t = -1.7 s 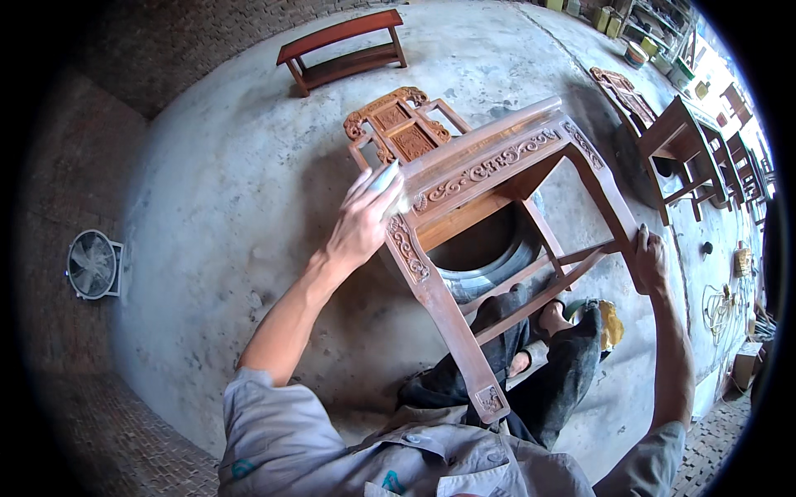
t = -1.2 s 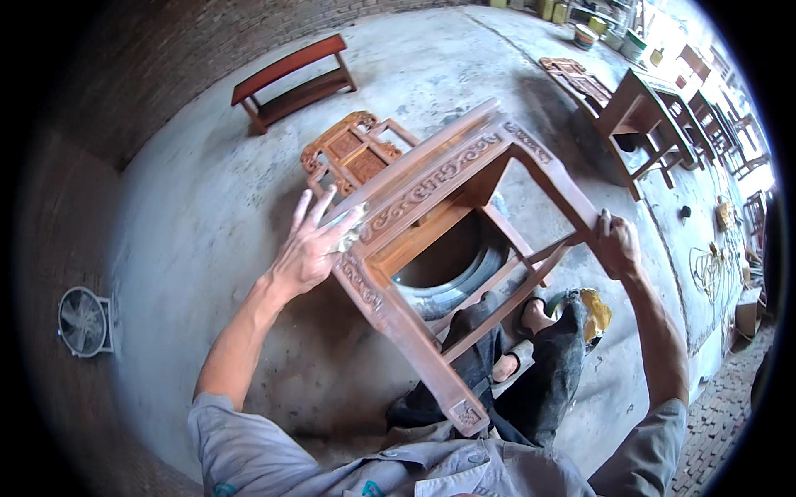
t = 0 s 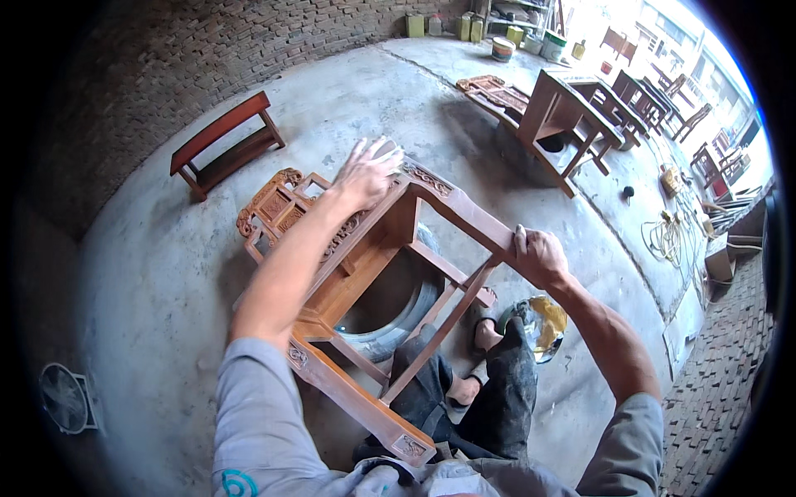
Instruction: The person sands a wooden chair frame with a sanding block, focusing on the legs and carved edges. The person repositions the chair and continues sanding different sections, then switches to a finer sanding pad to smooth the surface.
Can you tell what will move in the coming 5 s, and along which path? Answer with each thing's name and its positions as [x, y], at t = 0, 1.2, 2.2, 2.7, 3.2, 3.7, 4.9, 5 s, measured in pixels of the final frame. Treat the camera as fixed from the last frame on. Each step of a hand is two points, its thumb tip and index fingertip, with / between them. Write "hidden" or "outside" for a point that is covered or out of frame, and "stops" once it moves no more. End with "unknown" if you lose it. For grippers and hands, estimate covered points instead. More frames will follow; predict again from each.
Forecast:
carved wooden chair: [367, 267] [377, 256] [368, 265] [369, 260] [380, 248] [376, 251] [367, 256] [371, 254]
pale folded sanding pad: [391, 157] [323, 253] [273, 288] [308, 264] [403, 154] [404, 175] [346, 258] [337, 272]
left hand: [381, 178]/[399, 155] [318, 263]/[333, 231] [269, 308]/[278, 279] [304, 276]/[315, 248] [407, 169]/[410, 150] [413, 187]/[406, 167] [352, 274]/[344, 243] [345, 293]/[337, 260]
right hand: [514, 236]/[518, 247] [525, 239]/[528, 254] [518, 243]/[532, 234] [521, 243]/[530, 244] stops

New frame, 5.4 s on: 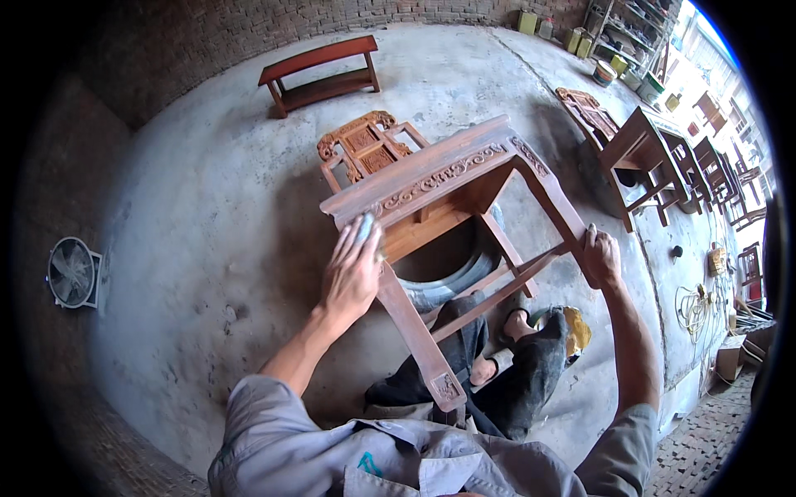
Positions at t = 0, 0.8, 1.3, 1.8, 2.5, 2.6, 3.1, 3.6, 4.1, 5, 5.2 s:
pale folded sanding pad: [367, 232] [338, 232] [378, 215] [388, 210] [381, 202] [381, 201] [400, 193] [414, 194] [404, 203] [426, 185] [447, 177]
left hand: [379, 256]/[375, 223] [336, 247]/[333, 218] [359, 228]/[379, 209] [377, 224]/[392, 203] [371, 211]/[378, 200] [372, 211]/[378, 198] [387, 198]/[391, 187] [411, 207]/[420, 188] [385, 210]/[411, 192] [416, 191]/[434, 175] [436, 187]/[450, 176]

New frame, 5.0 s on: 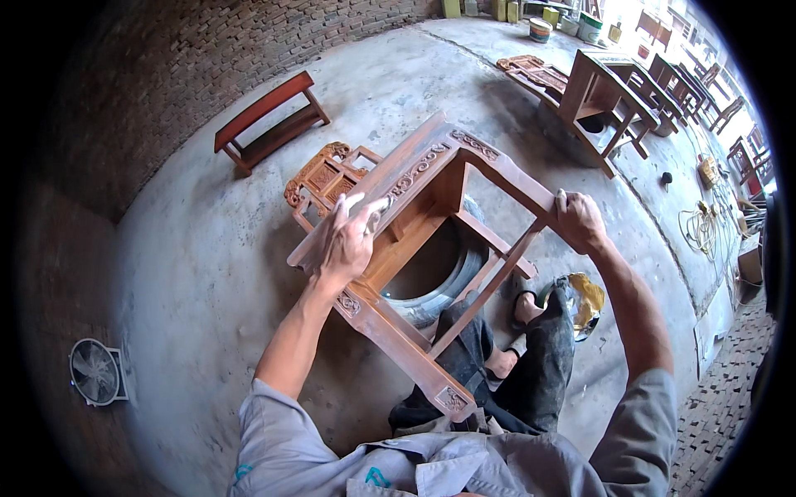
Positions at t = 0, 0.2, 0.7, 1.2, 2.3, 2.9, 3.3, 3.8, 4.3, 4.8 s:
pale folded sanding pad: [379, 209] [398, 194] [411, 176] [409, 188] [421, 156] [429, 156] [434, 138] [441, 135] [466, 208] [471, 323]
left hand: [371, 218]/[384, 197] [390, 208]/[400, 192] [396, 189]/[415, 171] [391, 194]/[416, 176] [412, 161]/[424, 153] [418, 164]/[427, 153] [437, 140]/[442, 142] [437, 132]/[440, 132] [467, 214]/[468, 189] [463, 333]/[441, 291]
right hand: [556, 206]/[563, 206] [555, 202]/[560, 206] [553, 205]/[557, 206] [554, 209]/[561, 209] [552, 208]/[561, 210] [550, 206]/[557, 206] [551, 208]/[558, 210] [551, 205]/[556, 211] [549, 196]/[553, 199] [486, 307]/[487, 274]

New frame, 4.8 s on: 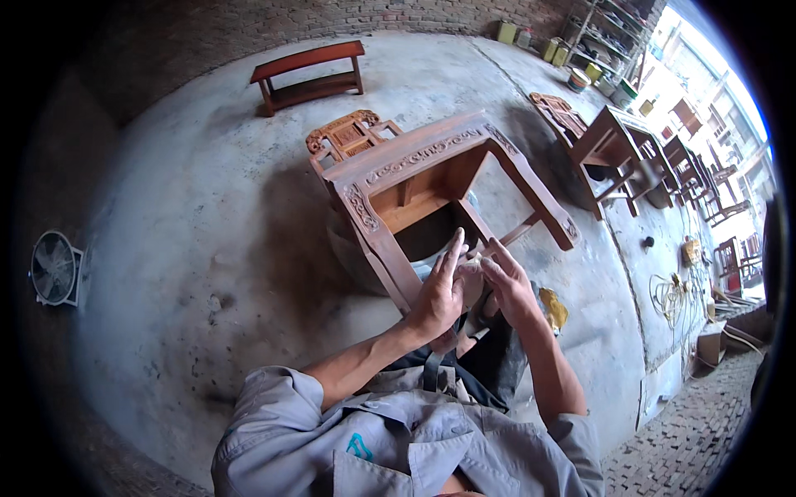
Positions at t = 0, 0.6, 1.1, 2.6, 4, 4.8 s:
pale folded sanding pad: [470, 271] [455, 271] [494, 191] [502, 142] [469, 159] [358, 190]
left hand: [461, 278]/[458, 230] [439, 266]/[442, 258] [388, 152]/[381, 145] [384, 155]/[369, 160] [382, 151]/[373, 155] [369, 144]/[357, 166]
right hand: [486, 260]/[489, 239] [479, 251]/[465, 242] [498, 210]/[495, 194] [499, 153]/[508, 148] [474, 170]/[464, 152] [372, 192]/[355, 182]

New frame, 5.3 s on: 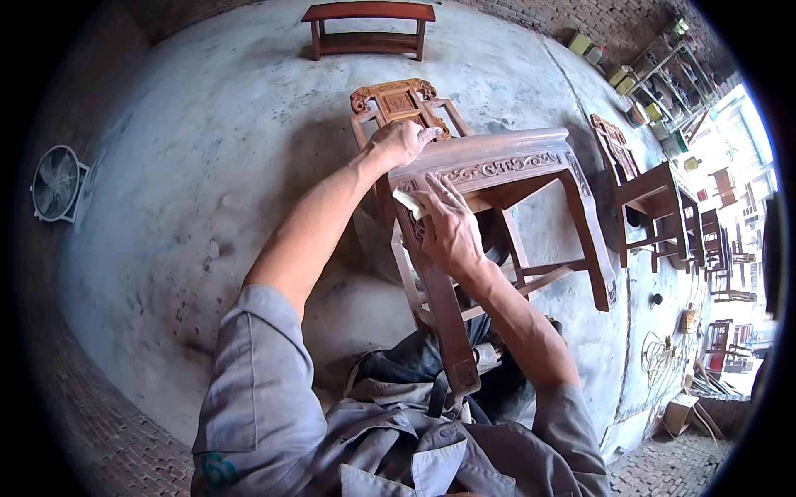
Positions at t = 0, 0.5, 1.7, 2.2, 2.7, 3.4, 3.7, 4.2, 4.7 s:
carved wooden chair: [473, 205] [469, 202] [463, 205] [488, 208] [474, 204] [483, 197] [482, 195] [475, 189] [500, 193]
pale folded sanding pad: [409, 203] [406, 207] [413, 246] [442, 177] [561, 146] [552, 129] [552, 126] [455, 133] [412, 145]
left hand: [437, 132]/[416, 147] [436, 133]/[417, 143] [436, 134]/[410, 145] [433, 136]/[409, 149] [433, 135]/[408, 145] [423, 134]/[403, 144] [422, 133]/[404, 142] [412, 121]/[396, 131] [309, 176]/[317, 182]
right hand: [429, 213]/[414, 190] [419, 218]/[413, 194] [424, 269]/[418, 230] [450, 210]/[451, 205] [553, 151]/[561, 141] [543, 138]/[558, 131] [542, 138]/[554, 126] [446, 156]/[454, 133] [419, 173]/[412, 144]

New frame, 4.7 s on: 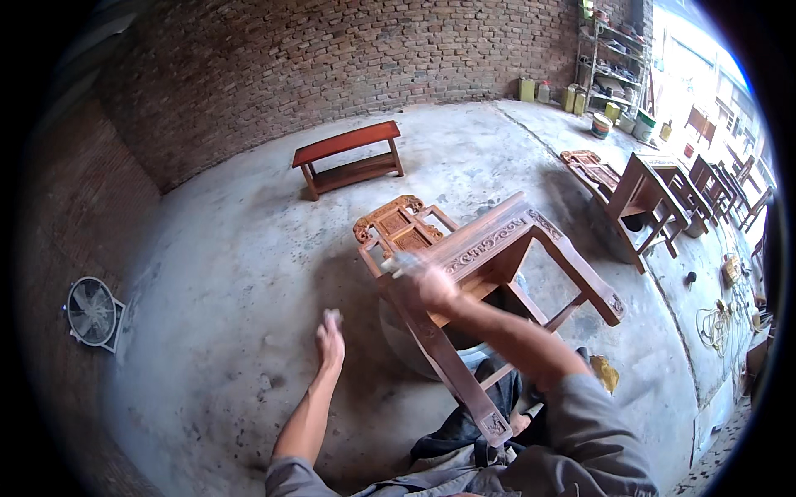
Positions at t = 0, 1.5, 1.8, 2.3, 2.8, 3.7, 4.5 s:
carved wooden chair: [479, 273] [466, 282] [471, 283] [464, 286] [469, 284] [464, 289] [471, 290]
pale folded sanding pad: [397, 265] [593, 281] [548, 260] [580, 285] [614, 301] [494, 368] [461, 387]
left hand: [326, 311]/[335, 315] [382, 252]/[374, 269] [388, 255]/[379, 273] [379, 252]/[371, 269] [385, 248]/[376, 265] [383, 249]/[373, 266] [374, 247]/[359, 264]
right hand: [410, 284]/[396, 263] [587, 295]/[593, 275] [549, 280]/[554, 255] [579, 309]/[587, 283] [605, 313]/[612, 303] [506, 390]/[497, 369] [469, 396]/[454, 408]

